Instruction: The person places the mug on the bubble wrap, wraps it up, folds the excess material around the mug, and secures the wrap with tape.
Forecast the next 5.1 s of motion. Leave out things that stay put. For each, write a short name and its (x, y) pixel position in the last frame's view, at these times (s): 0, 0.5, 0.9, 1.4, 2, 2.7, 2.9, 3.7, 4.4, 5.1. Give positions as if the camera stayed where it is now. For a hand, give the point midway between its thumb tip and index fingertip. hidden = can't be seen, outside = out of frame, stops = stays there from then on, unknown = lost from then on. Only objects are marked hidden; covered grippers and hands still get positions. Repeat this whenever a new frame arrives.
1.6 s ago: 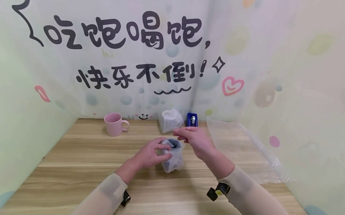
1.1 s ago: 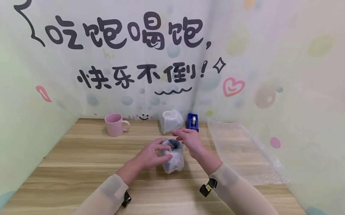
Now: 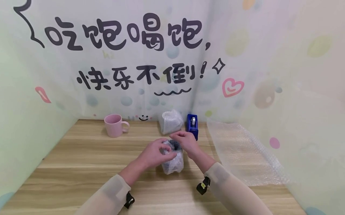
dark mug in bubble wrap: (173, 158) (173, 158) (174, 158) (174, 158) (174, 158) (172, 155) (169, 154) (159, 149) (149, 124) (150, 123)
left hand: (173, 154) (173, 155) (173, 155) (174, 154) (173, 153) (169, 139) (164, 140) (149, 150) (141, 128) (146, 130)
right hand: (170, 136) (175, 134) (170, 141) (171, 141) (174, 139) (173, 163) (174, 162) (169, 149) (157, 129) (164, 132)

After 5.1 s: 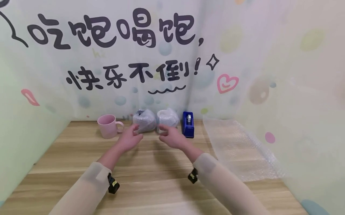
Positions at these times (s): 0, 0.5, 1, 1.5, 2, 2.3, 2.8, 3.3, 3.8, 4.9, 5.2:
bubble wrap sheet: (240, 149) (240, 149) (242, 147) (236, 141) (217, 126) (189, 143) (162, 170) (162, 174) stops
left hand: (141, 130) (142, 147) (140, 152) (138, 152) (133, 149) (127, 139) (140, 165) (137, 177) (137, 175) (107, 123) (102, 121)
right hand: (159, 131) (210, 142) (228, 158) (227, 154) (215, 145) (200, 156) (184, 179) (188, 169) (188, 169) unknown

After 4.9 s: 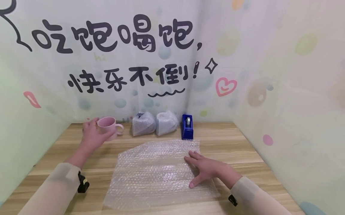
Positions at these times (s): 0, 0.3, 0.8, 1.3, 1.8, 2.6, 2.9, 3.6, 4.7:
pink mug: (108, 128) (108, 128) (108, 128) (108, 124) (147, 134) (169, 152) (168, 156) stops
left hand: (108, 125) (103, 123) (108, 126) (108, 122) (146, 132) (168, 150) (167, 154) stops

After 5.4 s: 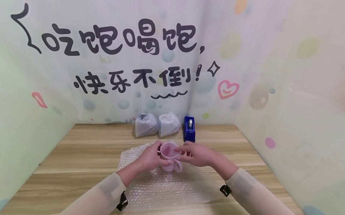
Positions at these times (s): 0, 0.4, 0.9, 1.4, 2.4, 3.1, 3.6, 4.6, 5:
bubble wrap sheet: (164, 178) (164, 178) (161, 177) (164, 177) (170, 177) (178, 175) (177, 175) (167, 164) (169, 161)
left hand: (168, 156) (164, 149) (129, 152) (150, 145) (165, 156) stops
right hand: (176, 155) (176, 156) (176, 156) (176, 156) (175, 154) (174, 150) (173, 152) (166, 161) (165, 146)

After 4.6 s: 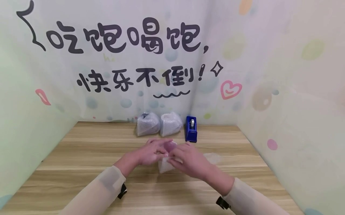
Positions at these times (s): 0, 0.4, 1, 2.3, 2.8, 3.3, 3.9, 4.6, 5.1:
bubble wrap sheet: (170, 164) (171, 160) (171, 159) (173, 163) (177, 161) (174, 164) (174, 166) (174, 161) (175, 159)
left hand: (168, 155) (166, 154) (166, 142) (167, 154) (168, 157) (167, 148) (173, 149) (173, 149) (171, 151)
right hand: (168, 160) (167, 145) (176, 149) (170, 157) (178, 150) (177, 154) (177, 155) (177, 171) (180, 158)

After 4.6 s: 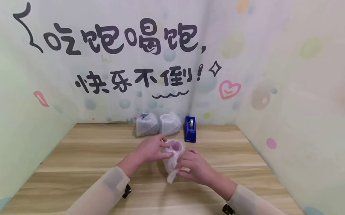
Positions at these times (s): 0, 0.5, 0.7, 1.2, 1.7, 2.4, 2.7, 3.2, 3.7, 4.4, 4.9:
right hand: (175, 171) (179, 159) (180, 156) (180, 154) unknown

